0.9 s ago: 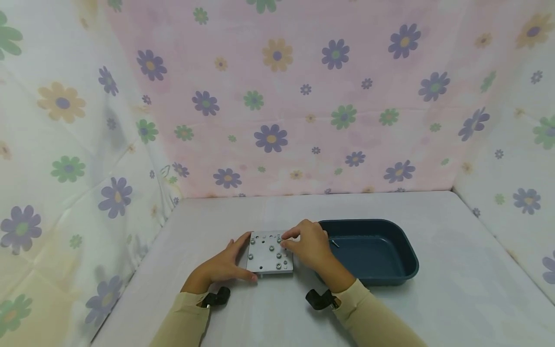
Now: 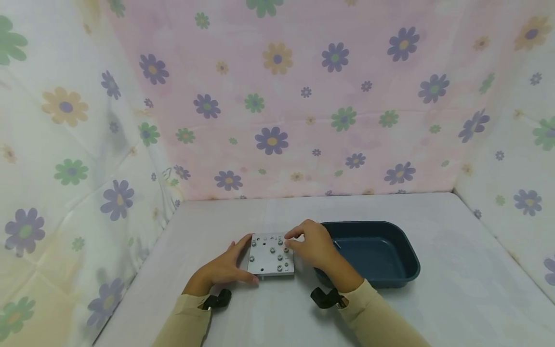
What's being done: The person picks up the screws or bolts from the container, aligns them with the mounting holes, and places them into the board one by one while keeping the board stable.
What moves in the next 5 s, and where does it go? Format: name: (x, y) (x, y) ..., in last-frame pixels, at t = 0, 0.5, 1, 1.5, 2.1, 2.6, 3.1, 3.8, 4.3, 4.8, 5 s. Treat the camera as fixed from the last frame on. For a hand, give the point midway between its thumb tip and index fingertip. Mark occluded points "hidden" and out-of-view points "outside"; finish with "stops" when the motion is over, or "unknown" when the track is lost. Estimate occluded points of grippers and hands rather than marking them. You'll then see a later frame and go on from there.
small silver screw: (337, 245) (337, 245) (337, 245) (337, 245) (334, 244) (335, 245) (332, 243) (325, 231) (312, 228) (283, 239) (273, 248)
right hand: (280, 241) (294, 229) (319, 229) (332, 240) (327, 246) (329, 248) (327, 244) (319, 229) (306, 227) (277, 239) (268, 247)

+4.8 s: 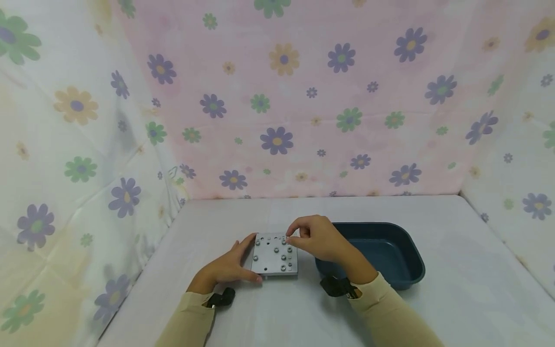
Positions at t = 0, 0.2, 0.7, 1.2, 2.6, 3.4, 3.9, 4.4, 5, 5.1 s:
small silver screw: (287, 239) (277, 247) (266, 262) (264, 266) stops
right hand: (282, 239) (272, 247) (260, 261) (257, 266) (273, 253) (315, 240) (332, 244) (321, 253) stops

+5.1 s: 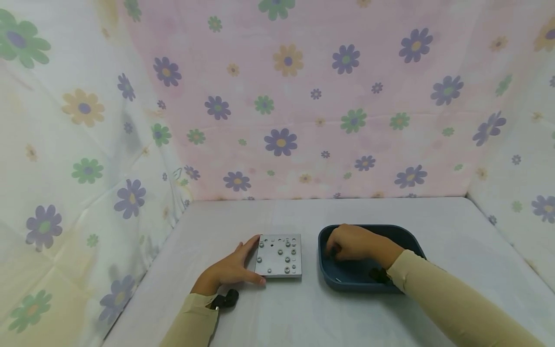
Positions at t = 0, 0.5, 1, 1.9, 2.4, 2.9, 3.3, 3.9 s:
small silver screw: (330, 254) (331, 255) (332, 254) (321, 232) (302, 229) (296, 234) (293, 237) (293, 239)
right hand: (325, 258) (326, 258) (327, 258) (315, 232) (296, 227) (291, 231) (287, 235) (287, 238)

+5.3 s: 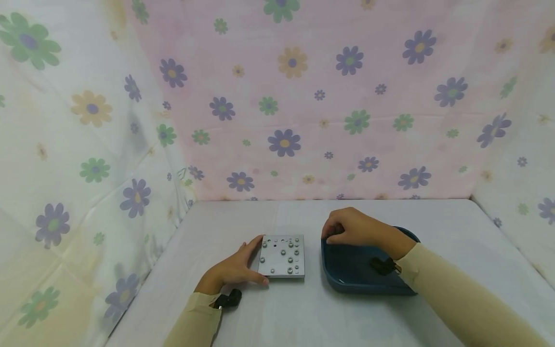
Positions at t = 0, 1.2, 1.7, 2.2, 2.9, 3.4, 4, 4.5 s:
long silver screw: (342, 281) (342, 281) (342, 281) (342, 281) (340, 277) (349, 266) (348, 268) (344, 264)
right hand: (319, 241) (378, 280) (375, 282) (353, 280) (337, 275) (348, 267) (349, 269) (341, 261)

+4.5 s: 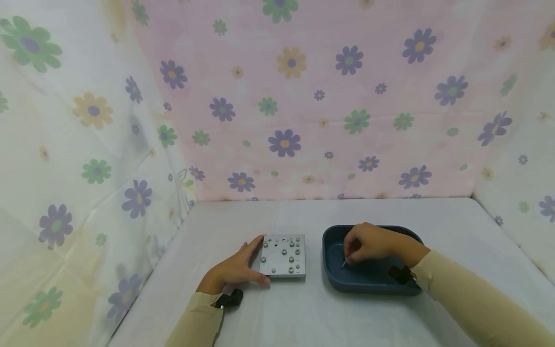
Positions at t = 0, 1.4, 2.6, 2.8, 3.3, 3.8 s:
long silver screw: (344, 263) (275, 234) (274, 241) stops
right hand: (342, 260) (268, 227) (267, 238) (268, 237) (269, 237) (268, 243)

